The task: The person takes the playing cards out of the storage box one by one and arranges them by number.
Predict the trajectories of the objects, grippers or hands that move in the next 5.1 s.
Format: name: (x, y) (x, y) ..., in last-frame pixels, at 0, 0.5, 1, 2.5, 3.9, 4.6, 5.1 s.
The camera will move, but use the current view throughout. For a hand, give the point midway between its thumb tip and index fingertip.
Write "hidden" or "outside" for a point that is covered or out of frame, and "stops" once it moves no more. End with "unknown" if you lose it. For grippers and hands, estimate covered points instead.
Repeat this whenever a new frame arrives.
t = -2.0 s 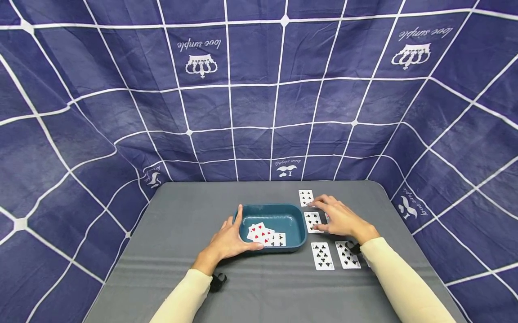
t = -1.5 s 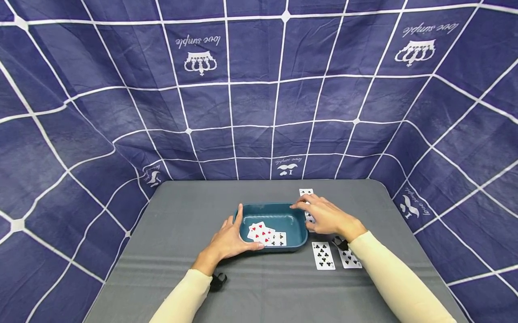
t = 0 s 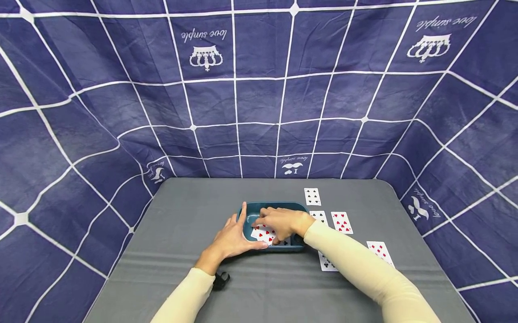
six of hearts playing card: (265, 235) (265, 235) (267, 234) (286, 214) (325, 194) (330, 194) (332, 195)
right hand: (259, 239) (258, 240) (260, 237) (283, 220) (324, 199) (329, 200) (332, 200)

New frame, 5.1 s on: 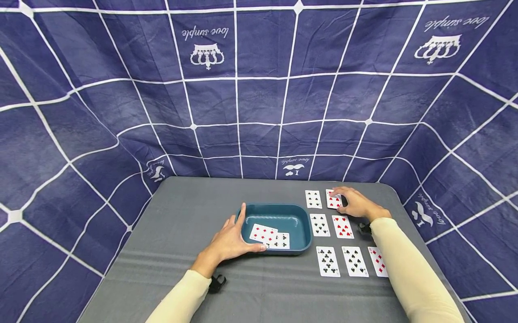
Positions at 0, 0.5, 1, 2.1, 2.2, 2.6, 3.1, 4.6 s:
right hand: (333, 204) (334, 205) (333, 205) (314, 196) (309, 197) (290, 205) (271, 221) (259, 244)

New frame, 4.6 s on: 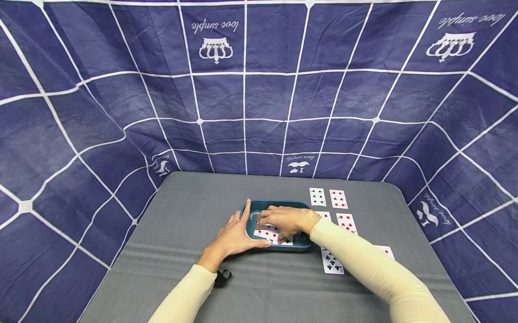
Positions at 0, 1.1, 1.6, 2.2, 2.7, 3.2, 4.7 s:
six of diamonds playing card: (266, 232) (267, 232) (271, 225) (282, 214) (299, 206) (317, 199) (357, 197)
right hand: (264, 240) (262, 237) (264, 232) (276, 221) (296, 214) (314, 207) (352, 200)

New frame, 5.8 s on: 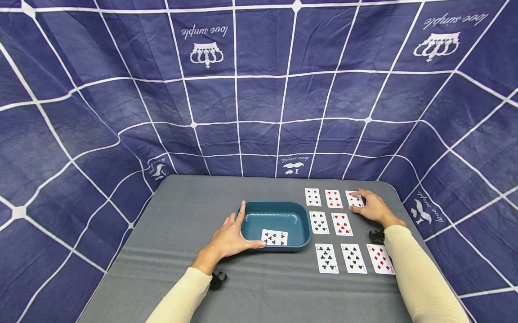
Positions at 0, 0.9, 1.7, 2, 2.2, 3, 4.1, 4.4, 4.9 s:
right hand: (350, 202) (350, 202) (338, 197) (329, 195) (317, 194) (283, 216) (270, 246) stops

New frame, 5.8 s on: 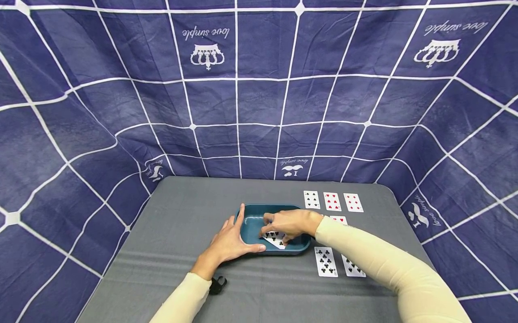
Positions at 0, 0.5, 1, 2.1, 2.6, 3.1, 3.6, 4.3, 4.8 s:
seven of clubs playing card: (274, 239) (275, 238) (276, 234) (288, 218) (302, 215) (313, 215) (326, 217) (345, 221) (360, 224)
right hand: (268, 246) (269, 246) (268, 239) (281, 221) (296, 220) (308, 219) (321, 220) (341, 225) (355, 229)

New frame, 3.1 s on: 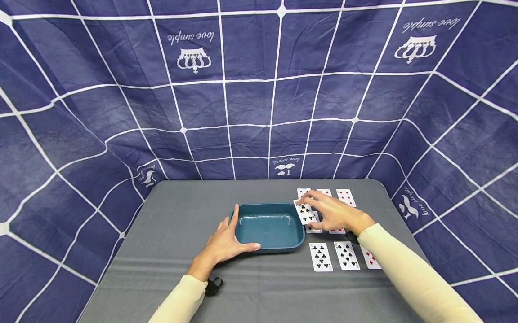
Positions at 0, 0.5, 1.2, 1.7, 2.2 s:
seven of clubs playing card: (305, 212) (318, 214) (337, 217) (351, 219) (356, 222)
right hand: (300, 217) (313, 217) (333, 221) (347, 224) (353, 227)

